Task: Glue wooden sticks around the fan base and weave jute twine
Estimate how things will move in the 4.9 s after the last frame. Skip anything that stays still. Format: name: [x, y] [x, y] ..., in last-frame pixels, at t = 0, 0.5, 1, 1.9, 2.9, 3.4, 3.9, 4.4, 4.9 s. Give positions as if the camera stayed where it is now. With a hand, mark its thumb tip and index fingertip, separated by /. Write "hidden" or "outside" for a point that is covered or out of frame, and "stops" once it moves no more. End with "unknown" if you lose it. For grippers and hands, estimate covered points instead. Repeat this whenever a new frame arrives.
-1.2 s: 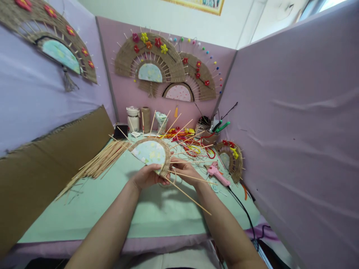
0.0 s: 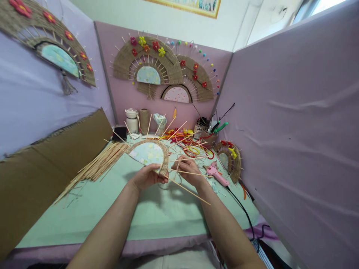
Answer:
semicircular fan base with wooden spokes: [148, 153] [146, 152] [145, 151] [155, 155] [166, 152] [155, 150] [160, 154] stops
left hand: [161, 166]/[167, 170] [160, 164]/[165, 169] [159, 163]/[164, 168] [163, 168]/[166, 170] [165, 163]/[167, 150] [157, 159]/[161, 148] [163, 164]/[170, 156] [160, 165]/[170, 155] [159, 163]/[168, 153]

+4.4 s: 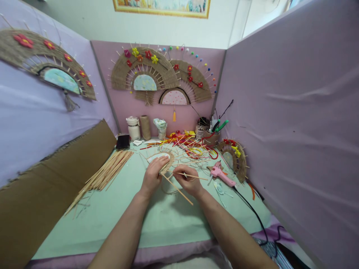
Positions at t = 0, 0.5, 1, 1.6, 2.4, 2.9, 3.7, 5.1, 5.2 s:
semicircular fan base with wooden spokes: [160, 158] [159, 157] [153, 154] [153, 155] [151, 155] [154, 158] [151, 149] [156, 148] [156, 147]
pink hot glue gun: [221, 173] [221, 173] [221, 173] [218, 173] [220, 160] [197, 182] [178, 167] [181, 166] [181, 165]
left hand: [162, 170]/[171, 159] [161, 168]/[168, 158] [157, 167]/[162, 155] [157, 167]/[163, 156] [156, 166]/[159, 155] [157, 164]/[155, 155] [155, 153]/[151, 144] [159, 152]/[156, 143] [159, 152]/[156, 143]
right hand: [174, 174]/[173, 175] [173, 174]/[171, 168] [192, 174]/[196, 172] [223, 175]/[224, 173] [219, 170]/[214, 166] [193, 192]/[187, 180] [179, 179]/[175, 168] [182, 174]/[179, 169] [182, 174]/[179, 169]

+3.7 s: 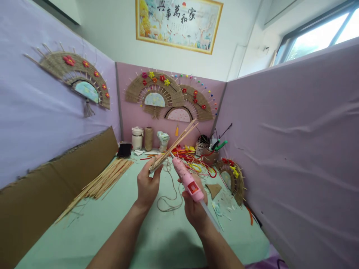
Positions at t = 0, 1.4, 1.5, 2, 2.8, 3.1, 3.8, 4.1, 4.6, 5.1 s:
semicircular fan base with wooden spokes: [159, 161] [163, 160] [163, 160] [163, 160] [152, 163] [154, 166] [154, 171] [151, 172] [144, 170] [145, 171]
pink hot glue gun: [188, 180] [193, 179] [193, 178] [194, 179] [216, 196] [217, 197] [220, 201] stops
strand of jute twine: [170, 196] [170, 196] [170, 196] [170, 196] [170, 196] [170, 196] [172, 198] [173, 195] [179, 194] [184, 194]
left hand: [162, 165]/[159, 156] [165, 165]/[163, 155] [165, 165]/[163, 155] [165, 165]/[163, 155] [157, 175]/[163, 167] [157, 181]/[165, 173] [156, 186]/[165, 180] [154, 187]/[162, 181] [145, 184]/[155, 177] [144, 185]/[157, 178]
right hand: [185, 192]/[181, 181] [188, 188]/[184, 183] [188, 188]/[185, 183] [188, 187]/[185, 183] [220, 199]/[220, 197] [202, 191]/[201, 177] [171, 195]/[168, 182] [177, 184]/[179, 190] [195, 175]/[196, 172] [198, 170]/[201, 169]

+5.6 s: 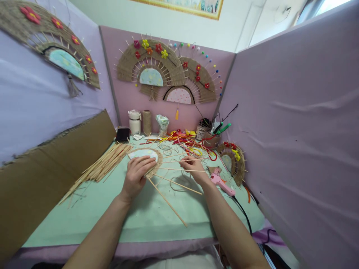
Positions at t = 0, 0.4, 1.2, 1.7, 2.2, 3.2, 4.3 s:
strand of jute twine: [179, 177] [180, 177] [170, 170] [171, 171] [170, 169] [174, 172] [174, 179]
right hand: [180, 162]/[182, 163] [183, 159]/[184, 161] [168, 173]/[166, 176] [172, 171]/[170, 174] [169, 170]/[168, 167] [175, 166]/[176, 168] [174, 172]/[172, 167]

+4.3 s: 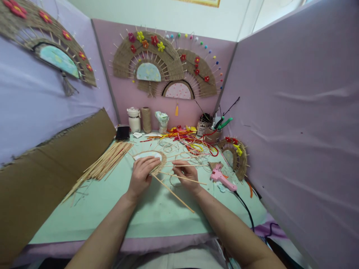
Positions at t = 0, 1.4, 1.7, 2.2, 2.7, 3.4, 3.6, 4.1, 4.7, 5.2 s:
left hand: [151, 169]/[161, 162] [153, 169]/[162, 162] [153, 169]/[163, 163] [153, 169]/[163, 163] [154, 169]/[163, 163] [153, 169]/[163, 162] [154, 169]/[163, 162] [153, 169]/[163, 163] [153, 165]/[154, 159] [150, 163]/[150, 159]
right hand: [173, 168]/[172, 163] [174, 169]/[175, 163] [174, 170]/[174, 168] [173, 169]/[174, 168] [173, 170]/[174, 165] [174, 169]/[174, 166] [174, 169]/[174, 167] [174, 169]/[174, 167] [174, 168]/[175, 167] [171, 168]/[173, 177]

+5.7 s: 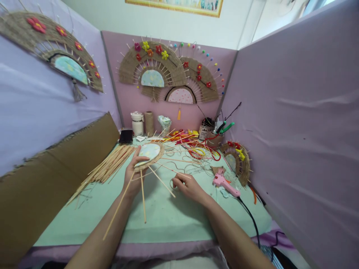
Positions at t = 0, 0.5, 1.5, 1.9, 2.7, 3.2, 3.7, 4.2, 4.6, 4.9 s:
semicircular fan base with wooden spokes: [149, 152] [161, 147] [165, 152] stops
pink hot glue gun: [224, 184] [224, 184] [224, 184] [224, 184] [222, 180] [238, 167] [238, 177] [210, 184] stops
strand of jute twine: [173, 179] [185, 180] stops
left hand: [151, 162]/[148, 160] [162, 157]/[161, 151] [169, 166]/[167, 160] [169, 166]/[168, 160] [170, 167]/[168, 160] [170, 167]/[168, 160] stops
right hand: [174, 179]/[175, 188] [206, 189]/[210, 195] [207, 178]/[205, 168] [202, 183]/[199, 182] [222, 183]/[224, 178] [238, 175]/[238, 170] [241, 184]/[225, 183] [214, 189]/[208, 197] stops

